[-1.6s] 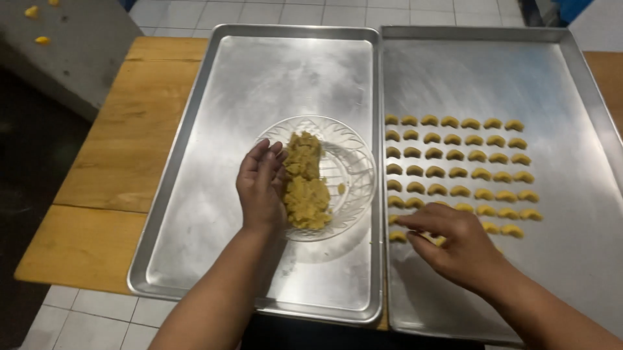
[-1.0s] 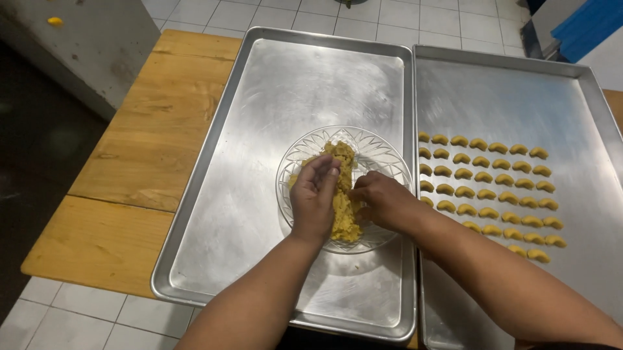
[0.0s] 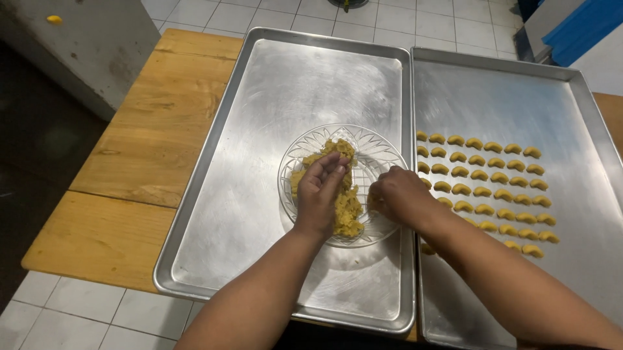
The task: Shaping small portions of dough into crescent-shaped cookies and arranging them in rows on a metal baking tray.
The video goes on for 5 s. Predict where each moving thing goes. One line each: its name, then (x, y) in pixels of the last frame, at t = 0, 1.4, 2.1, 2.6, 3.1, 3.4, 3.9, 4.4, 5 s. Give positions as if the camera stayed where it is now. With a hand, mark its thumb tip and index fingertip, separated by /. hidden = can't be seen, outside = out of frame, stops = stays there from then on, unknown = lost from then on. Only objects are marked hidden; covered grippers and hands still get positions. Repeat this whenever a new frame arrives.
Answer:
left hand: (342, 168)/(340, 155) (314, 163)/(375, 177) (308, 173)/(376, 168) (314, 175)/(384, 164) (317, 175)/(382, 173) (317, 192)/(383, 165) (318, 187)/(381, 158) (322, 194)/(376, 157) (320, 191)/(370, 154)
right hand: (377, 207)/(376, 200) (346, 194)/(372, 134) (324, 285)/(337, 194) (317, 271)/(336, 180) (321, 269)/(349, 174) (361, 212)/(393, 141) (365, 207)/(396, 139) (359, 212)/(381, 145) (342, 266)/(360, 176)

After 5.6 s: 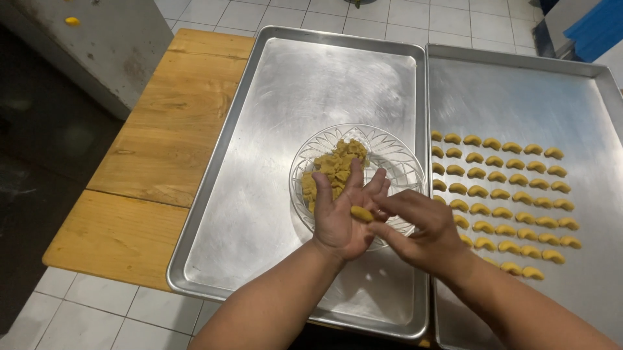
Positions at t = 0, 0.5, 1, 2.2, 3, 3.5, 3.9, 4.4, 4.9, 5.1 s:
yellow crescent dough piece: (362, 213) (375, 222) (374, 223) (571, 264) (552, 272) (557, 270) stops
left hand: (305, 175)/(354, 156) (371, 180)/(381, 159) (348, 177)/(390, 171) (536, 244)/(532, 229) (523, 255)/(524, 243) (520, 247)/(520, 234) (421, 188)/(419, 175) (355, 166)/(354, 152) stops
right hand: (363, 230)/(369, 202) (376, 227)/(374, 219) (374, 240)/(373, 207) (575, 271)/(578, 257) (557, 283)/(560, 265) (564, 280)/(566, 264) (488, 248)/(484, 241) (373, 215)/(367, 188) (371, 210)/(369, 201) (371, 213)/(373, 205)

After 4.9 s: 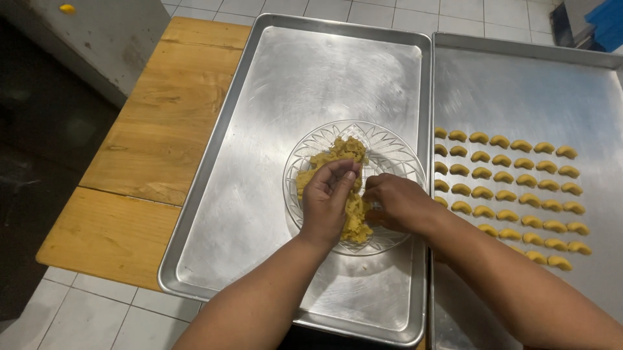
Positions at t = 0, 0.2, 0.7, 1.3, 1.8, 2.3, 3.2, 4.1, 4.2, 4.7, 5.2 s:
yellow crescent dough piece: hidden hidden hidden (348, 214) hidden hidden (370, 228) (341, 207) (343, 208) (344, 207) hidden
left hand: (352, 175)/(352, 162) (351, 174)/(352, 161) (334, 172)/(358, 157) (317, 164)/(379, 165) (298, 167)/(368, 171) (308, 180)/(395, 159) (309, 182)/(386, 178) (285, 165)/(356, 146) (287, 165)/(358, 147) (292, 164)/(357, 146) (305, 169)/(357, 151)
right hand: (368, 218)/(366, 207) (368, 220)/(371, 211) (393, 224)/(363, 206) (386, 233)/(372, 228) (344, 225)/(356, 168) (366, 196)/(393, 148) (426, 205)/(402, 135) (383, 209)/(379, 198) (372, 220)/(366, 194) (372, 220)/(378, 215) (377, 225)/(345, 215)

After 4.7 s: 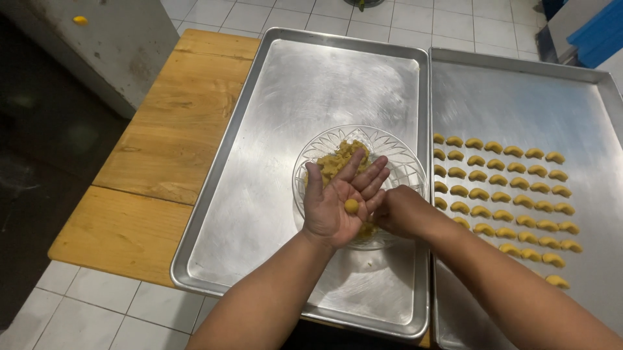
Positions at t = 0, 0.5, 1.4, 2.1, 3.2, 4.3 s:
left hand: (303, 165)/(363, 149) (315, 169)/(362, 154) (326, 175)/(386, 177) (319, 178)/(391, 167) (333, 176)/(403, 174) (331, 188)/(381, 176)
right hand: (375, 221)/(381, 217) (383, 221)/(354, 212) (328, 284)/(333, 187) (370, 197)/(396, 149) (368, 195)/(395, 139) (348, 219)/(387, 158)

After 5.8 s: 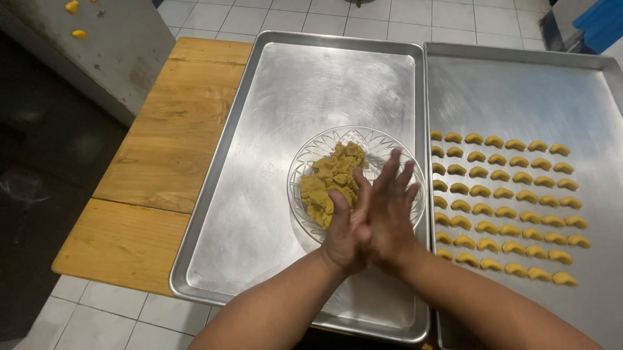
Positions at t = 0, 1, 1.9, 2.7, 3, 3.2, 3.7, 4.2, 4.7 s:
yellow crescent dough piece: hidden hidden (370, 227) (518, 255) (578, 266) (616, 252) (584, 258) stops
left hand: (325, 187)/(380, 155) (330, 184)/(374, 153) (319, 188)/(363, 164) (511, 230)/(486, 211) (547, 238)/(524, 222) (542, 251)/(528, 231) (527, 253)/(526, 240) (519, 245)/(522, 228) (369, 171)/(366, 156)
right hand: (359, 235)/(385, 162) (362, 218)/(388, 155) (373, 241)/(373, 216) (505, 269)/(498, 257) (575, 271)/(576, 256) (615, 255)/(613, 246) (584, 259)/(582, 251) (622, 260)/(612, 244) (484, 244)/(478, 232)

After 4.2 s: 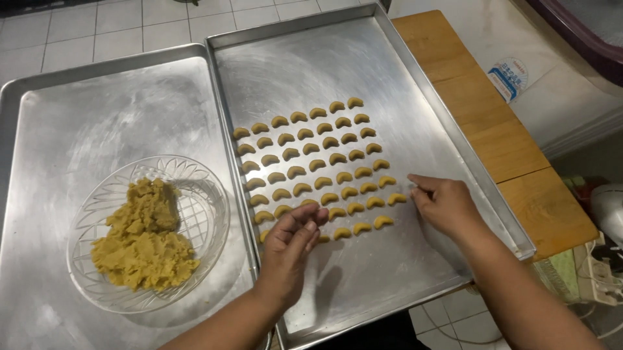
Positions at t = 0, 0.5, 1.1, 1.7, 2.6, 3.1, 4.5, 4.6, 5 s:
left hand: (312, 227)/(316, 207) (128, 226)/(124, 207) (105, 231)/(101, 216) (119, 231)/(118, 216) (123, 230)/(122, 214) (110, 234)/(152, 213) (89, 245)/(139, 212) (84, 253)/(117, 221) (111, 258)/(156, 224)
right hand: (415, 191)/(410, 178) (285, 240)/(278, 229) (191, 251)/(185, 242) (201, 254)/(205, 241) (199, 243)/(203, 237) (145, 263)/(135, 258) outside/(88, 248) (147, 334)/(130, 242) outside/(49, 302)

